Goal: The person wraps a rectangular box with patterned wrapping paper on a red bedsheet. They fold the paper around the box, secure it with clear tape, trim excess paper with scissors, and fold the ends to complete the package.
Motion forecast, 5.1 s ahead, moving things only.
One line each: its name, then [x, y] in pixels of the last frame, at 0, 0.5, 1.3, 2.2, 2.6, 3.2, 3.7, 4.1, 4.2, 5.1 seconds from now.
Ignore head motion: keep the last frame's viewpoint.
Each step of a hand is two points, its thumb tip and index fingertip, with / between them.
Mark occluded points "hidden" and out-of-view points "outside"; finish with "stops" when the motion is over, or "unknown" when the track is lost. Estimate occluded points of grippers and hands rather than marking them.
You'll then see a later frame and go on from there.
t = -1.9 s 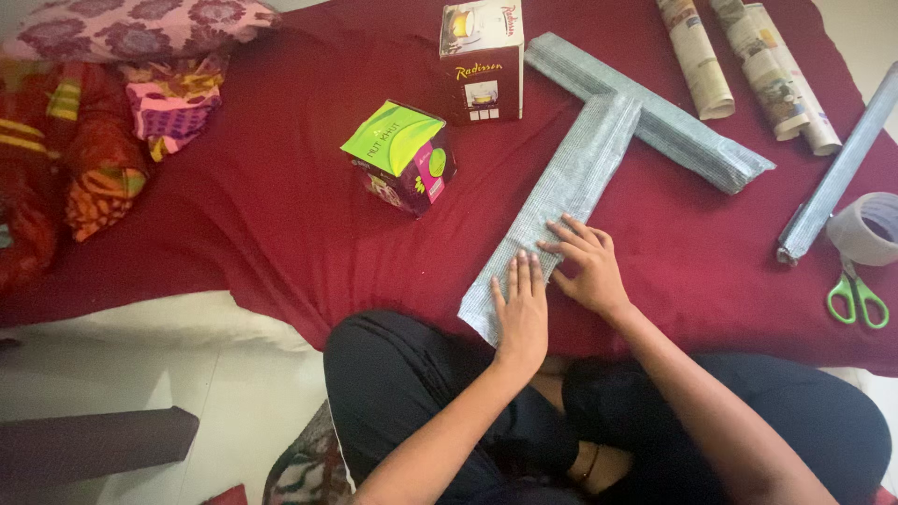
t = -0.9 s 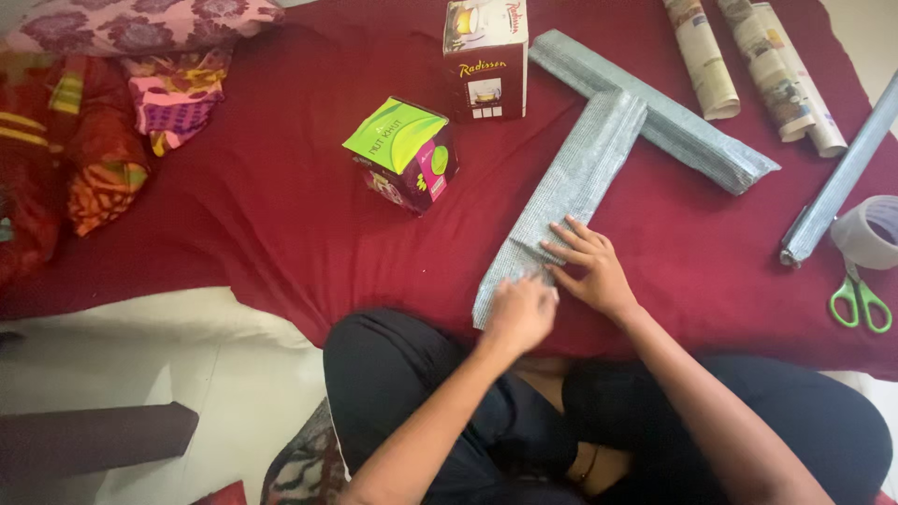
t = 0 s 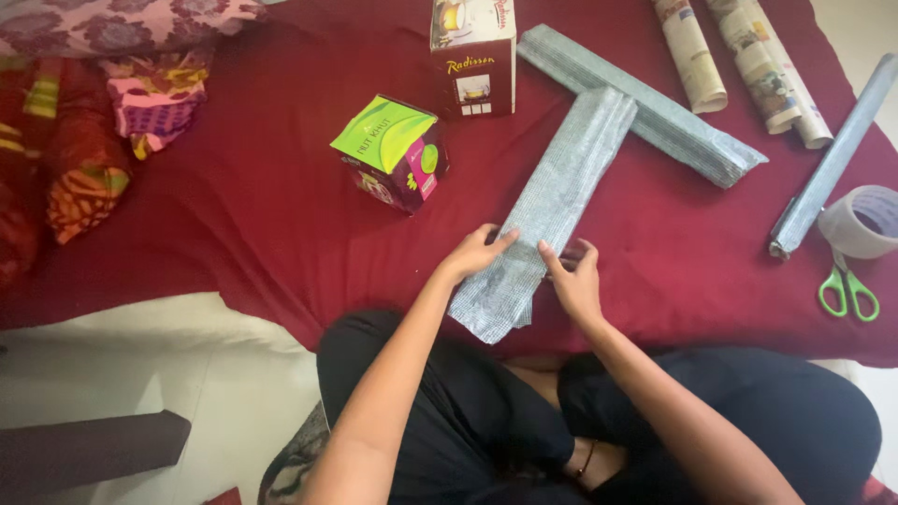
box wrapped in blue patterned paper: [553, 205] [558, 209] [568, 224] [553, 212] [557, 201] [559, 204] [573, 202] [571, 201] [570, 203] [576, 230]
left hand: [515, 233]/[498, 231] [531, 233]/[511, 226] [533, 187]/[528, 209] [546, 208]/[511, 164] [540, 206]/[513, 165] [540, 212]/[529, 197] [548, 224]/[532, 219] [542, 225]/[536, 214] [542, 224]/[533, 208] [536, 233]/[551, 212]
right hand: [545, 247]/[579, 242] [552, 244]/[556, 246] [605, 191]/[602, 171] [602, 184]/[594, 171] [613, 195]/[613, 139] [586, 205]/[578, 182] [590, 203]/[591, 167] [590, 219]/[612, 129] [583, 220]/[613, 117] [587, 228]/[590, 201]

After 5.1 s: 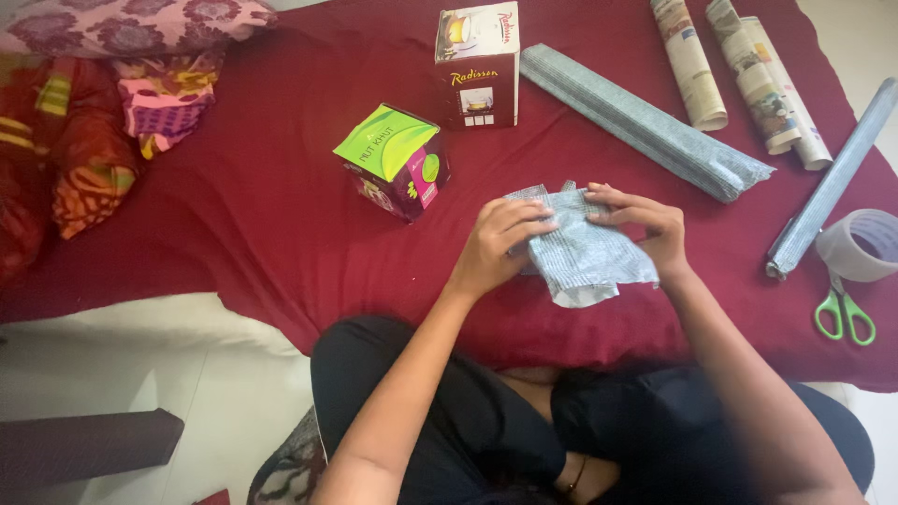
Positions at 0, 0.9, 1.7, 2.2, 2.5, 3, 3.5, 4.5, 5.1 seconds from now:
box wrapped in blue patterned paper: [577, 244] [566, 245] [547, 235] [551, 230] [553, 223] [577, 197] [581, 267] [590, 263] [594, 263]
left hand: [537, 246]/[552, 225] [540, 251]/[566, 244] [528, 258]/[550, 258] [539, 268]/[501, 190] [537, 259]/[523, 194] [541, 185]/[522, 168] [517, 263]/[477, 242] [517, 294]/[522, 252] [518, 297]/[514, 249]
right hand: [588, 242]/[591, 216] [593, 239]/[575, 231] [567, 261]/[554, 238] [579, 257]/[562, 253] [570, 257]/[565, 231] [591, 174]/[588, 175] [537, 232]/[551, 239] [536, 294]/[524, 259] [562, 293]/[541, 276]

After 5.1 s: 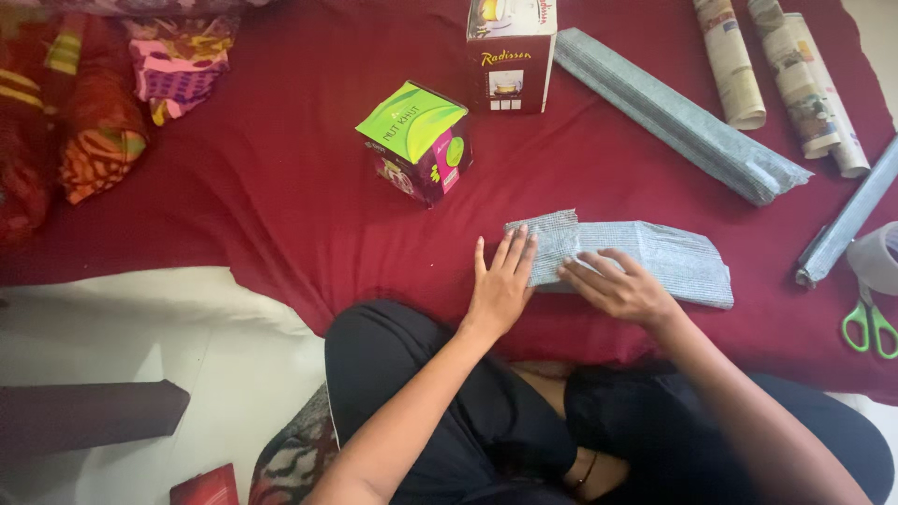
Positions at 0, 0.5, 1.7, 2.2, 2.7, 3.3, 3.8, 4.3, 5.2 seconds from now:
green-handled scissors: [869, 320] [869, 320] [869, 320] [869, 320] [869, 320] [869, 320] [869, 320] [867, 309] [887, 342]
left hand: [532, 287]/[532, 237] [531, 285]/[540, 239] [563, 257]/[551, 217] [565, 257]/[559, 218] [565, 256]/[559, 217] [547, 285]/[549, 251] [553, 295]/[548, 251] [535, 289]/[549, 252] [535, 273]/[547, 248]
right hand: [580, 285]/[559, 267] [597, 277]/[586, 270] [573, 249]/[578, 222] [575, 249]/[582, 214] [583, 292]/[578, 269] [588, 284]/[579, 271] [650, 276]/[656, 250] [845, 321]/[878, 337] [893, 347]/[868, 356]

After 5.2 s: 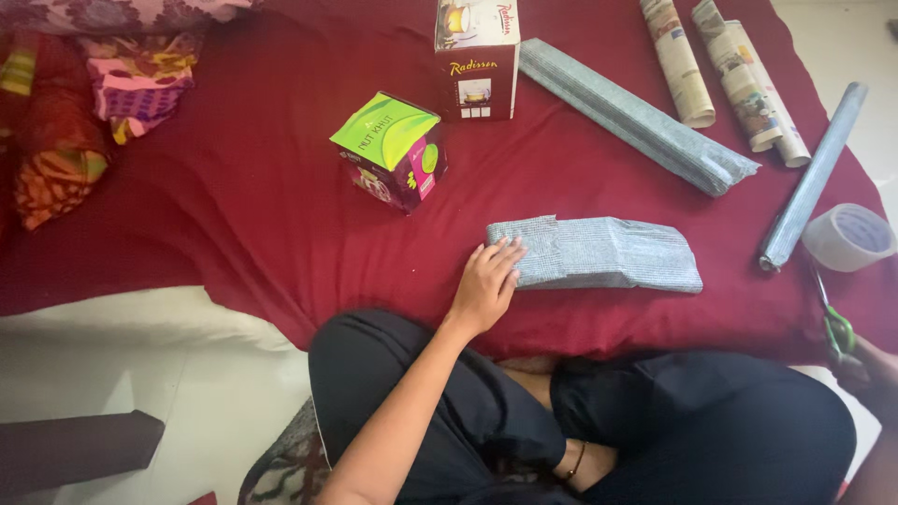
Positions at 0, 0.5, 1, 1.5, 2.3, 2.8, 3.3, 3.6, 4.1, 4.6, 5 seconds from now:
green-handled scissors: [832, 317] [624, 324] [561, 351] [565, 329] [537, 317] [530, 314] [535, 312] [533, 316] [531, 315] [532, 314] [534, 301]
left hand: [515, 273]/[524, 249] [516, 273]/[523, 248] [517, 274]/[524, 248] [518, 275]/[524, 248] [518, 273]/[510, 236] stops
right hand: [838, 321]/[818, 332] [620, 335]/[614, 350] [555, 371]/[565, 384] [559, 347]/[569, 365] [529, 335]/[542, 352] [524, 330]/[530, 359] [530, 331]/[532, 357] [528, 334]/[533, 361] [527, 335]/[529, 361] [529, 334]/[533, 362] [530, 320]/[537, 347]

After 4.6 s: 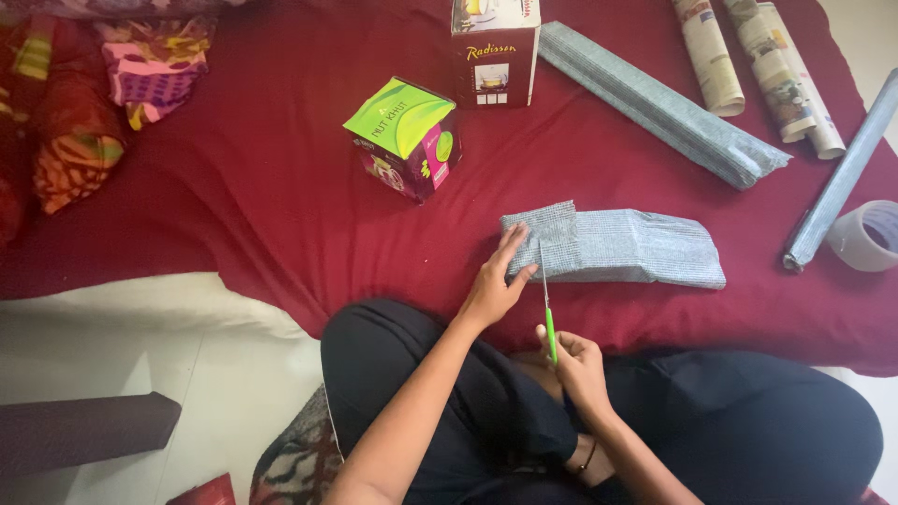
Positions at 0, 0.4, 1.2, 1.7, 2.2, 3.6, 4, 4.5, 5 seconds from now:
green-handled scissors: [547, 310] [550, 297] [547, 287] [550, 284] [543, 281] [546, 273] [566, 273] [567, 276] [599, 304]
left hand: [532, 268]/[523, 228] [533, 270]/[526, 230] [531, 270]/[526, 231] [529, 270]/[525, 230] [528, 272]/[522, 229] [530, 272]/[525, 228] [521, 244]/[516, 215] [529, 236]/[541, 186] [533, 240]/[536, 181]
right hand: [543, 330]/[546, 358] [544, 315]/[551, 343] [544, 303]/[550, 333] [552, 299]/[556, 332] [535, 297]/[548, 330] [539, 290]/[569, 322] [565, 284]/[579, 321] [566, 291]/[582, 323] [598, 328]/[628, 344]

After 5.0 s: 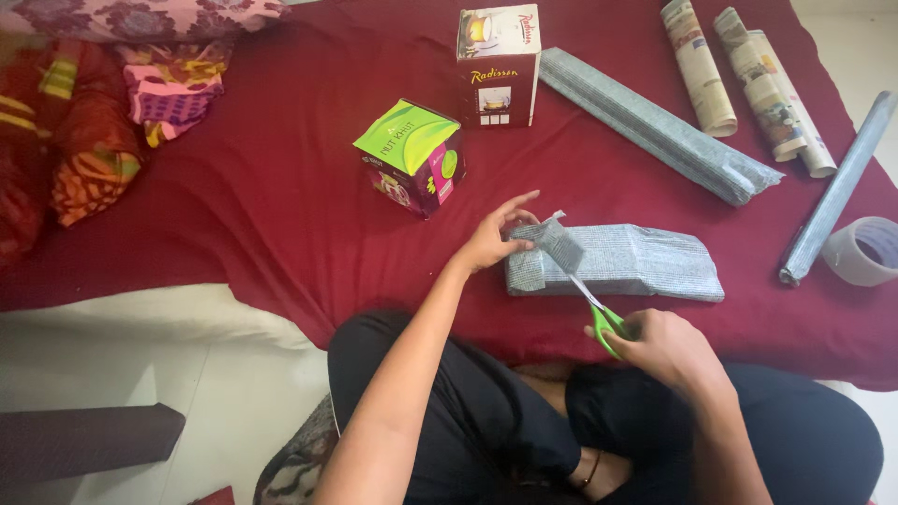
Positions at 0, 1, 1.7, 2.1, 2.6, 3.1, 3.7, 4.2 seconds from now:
green-handled scissors: [598, 311] [556, 297] [546, 328] [546, 296] [545, 288] [547, 284] [546, 281] [545, 274]
left hand: [533, 251]/[536, 194] [525, 237]/[538, 201] [523, 235]/[511, 194] [521, 231]/[506, 191] [525, 237]/[495, 189] stops
right hand: [597, 334]/[626, 351] [550, 314]/[578, 341] [537, 349]/[560, 382] [535, 310]/[563, 339] [536, 299]/[556, 329] [541, 299]/[551, 331] [542, 293]/[550, 324] [541, 285]/[546, 315]

